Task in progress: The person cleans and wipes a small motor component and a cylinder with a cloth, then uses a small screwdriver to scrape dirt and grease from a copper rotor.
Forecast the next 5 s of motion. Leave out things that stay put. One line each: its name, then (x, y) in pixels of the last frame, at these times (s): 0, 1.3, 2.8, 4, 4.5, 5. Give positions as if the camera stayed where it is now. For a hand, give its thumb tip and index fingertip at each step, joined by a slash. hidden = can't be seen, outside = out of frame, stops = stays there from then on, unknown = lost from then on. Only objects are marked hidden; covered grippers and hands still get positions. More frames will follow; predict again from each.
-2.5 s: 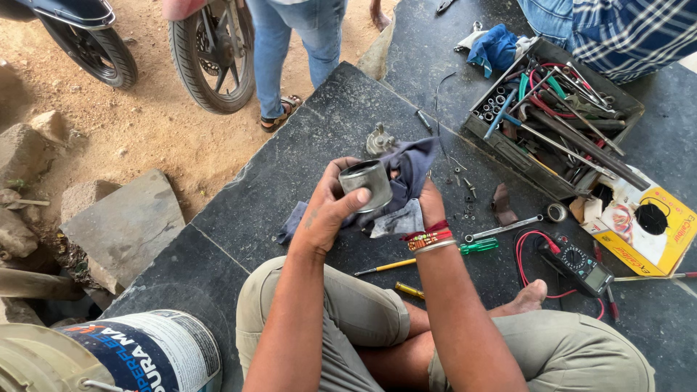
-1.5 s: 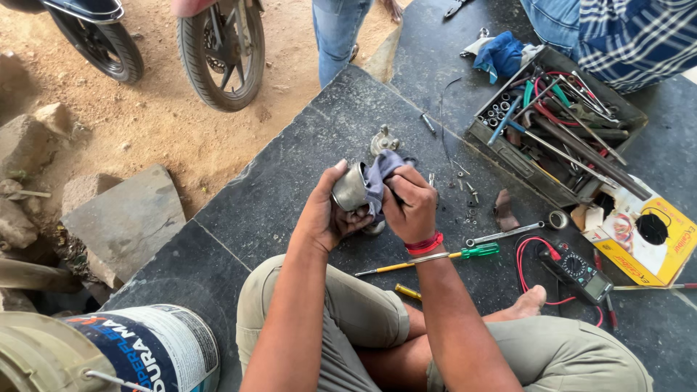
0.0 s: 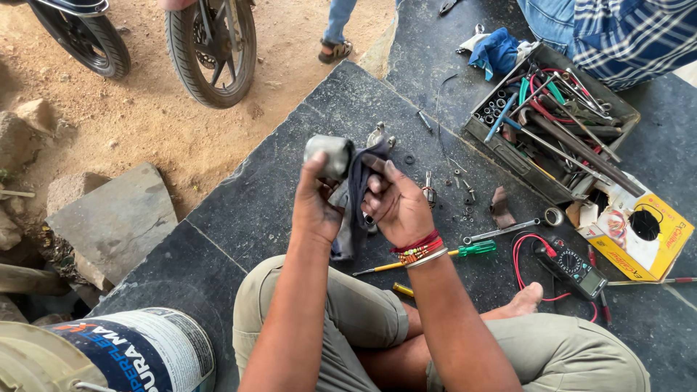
metal cylindrical motor housing: (328, 157) (348, 164) (318, 158) (340, 167) (344, 160) (355, 171)
blue-grey cleaning cloth: (357, 196) (377, 196) (392, 186) (365, 200) (355, 229) (345, 237)
left hand: (319, 156)/(339, 157) (345, 167)/(349, 159) (289, 154)/(331, 163) (342, 161)/(326, 164) (328, 167)/(350, 157) (336, 172)/(366, 168)
right hand: (395, 166)/(372, 167) (412, 163)/(402, 165) (430, 171)/(404, 156) (344, 209)/(344, 194) (378, 211)/(340, 192) (376, 217)/(333, 195)

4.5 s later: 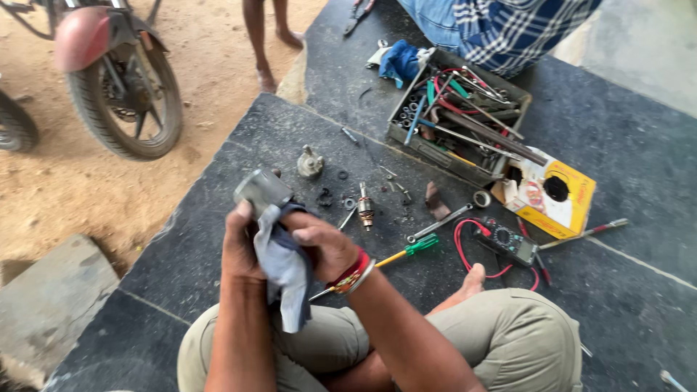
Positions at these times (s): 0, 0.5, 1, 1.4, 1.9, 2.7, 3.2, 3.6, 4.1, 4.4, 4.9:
metal cylindrical motor housing: (262, 193) (276, 202) (276, 200) (274, 200) (272, 201) (276, 203) (284, 194) (279, 204) (245, 199) (253, 203) (267, 211)
blue-grey cleaning cloth: (283, 259) (271, 270) (281, 262) (284, 269) (289, 270) (297, 269) (301, 269) (300, 259) (330, 206) (296, 200) (295, 209)
left hand: (245, 204)/(270, 188) (253, 207)/(289, 196) (248, 215)/(294, 194) (245, 208)/(286, 188) (259, 208)/(283, 191) (264, 201)/(289, 189) (268, 203)/(289, 195) (268, 203)/(287, 195) (221, 205)/(263, 184) (245, 205)/(276, 190) (237, 202)/(274, 189)
right hand: (299, 237)/(263, 226) (296, 244)/(255, 230) (297, 243)/(255, 219) (293, 248)/(258, 221) (283, 252)/(258, 217) (278, 263)/(261, 214) (284, 253)/(270, 212) (273, 268)/(271, 227) (358, 205)/(349, 189) (281, 230)/(282, 206) (314, 193)/(312, 178)

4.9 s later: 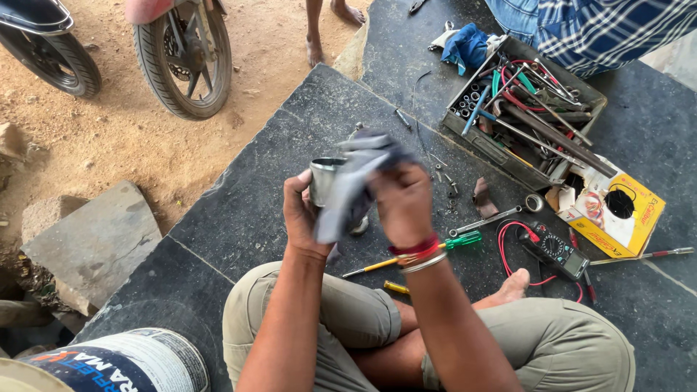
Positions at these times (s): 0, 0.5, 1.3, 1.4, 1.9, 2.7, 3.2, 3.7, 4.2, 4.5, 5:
metal cylindrical motor housing: (327, 181) (304, 186) (333, 188) (334, 193) (332, 209) (330, 230) stops
blue-grey cleaning cloth: (357, 183) (430, 207) (444, 262) (444, 262) (444, 262) (446, 267) (472, 276) stops
long yellow screwdriver with green handle: (408, 257) (408, 257) (408, 257) (408, 257) (408, 257) (408, 257) (408, 257) (416, 248) (430, 268) (444, 266) (444, 266)
left hand: (300, 168)/(335, 160) (263, 195)/(312, 167) (352, 201)/(323, 169) (347, 208)/(322, 179) (334, 221)/(318, 208) (404, 275)/(413, 271) (407, 272)/(408, 270) (400, 279)/(396, 276) (405, 263)/(403, 260) (387, 218)/(382, 200) (362, 180)/(354, 174)
right hand: (377, 169)/(376, 154) (426, 204)/(429, 201) (469, 249)/(461, 216) (464, 250)/(454, 216) (448, 261)/(437, 231) (428, 293)/(431, 287) (454, 236)/(450, 229) (434, 287)/(433, 281) (433, 266)/(423, 259) (426, 259)/(417, 247) (416, 261)/(410, 249)

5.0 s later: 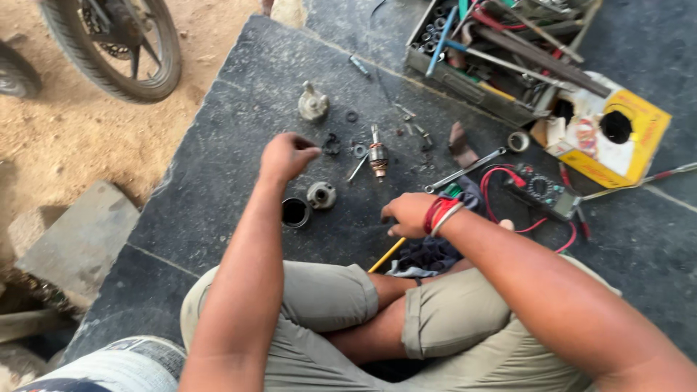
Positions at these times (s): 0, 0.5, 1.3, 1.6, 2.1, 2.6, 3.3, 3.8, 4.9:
blue-grey cleaning cloth: (430, 246) (430, 246) (430, 246) (430, 246) (430, 246) (430, 246) (430, 246) (431, 261) (435, 257)
left hand: (318, 153)/(310, 147) (337, 166)/(323, 162) (318, 158)/(328, 144) (315, 159)/(327, 143) (300, 144)/(301, 132) (298, 163)/(289, 146) (301, 171)/(292, 165) (292, 168)/(290, 163) (375, 210)/(371, 187)
right hand: (392, 232)/(386, 219) (393, 233)/(391, 224) (393, 237)/(392, 228) (392, 237)/(391, 227) (397, 212)/(396, 200) (428, 159)/(443, 115) (454, 203)/(454, 191) (444, 238)/(447, 223) (445, 233)/(458, 217)

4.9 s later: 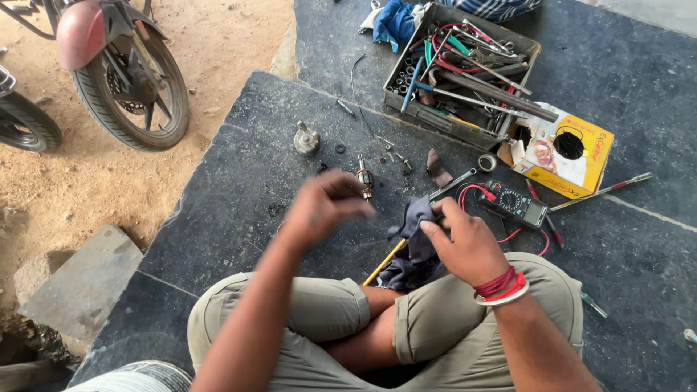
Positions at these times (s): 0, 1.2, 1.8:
blue-grey cleaning cloth: (414, 242) (399, 256) (393, 235)
left hand: (365, 209)/(361, 191) (411, 265)/(403, 222) (398, 235)/(395, 209)
right hand: (423, 225)/(434, 213) (400, 242)/(397, 244) (419, 226)/(404, 217)

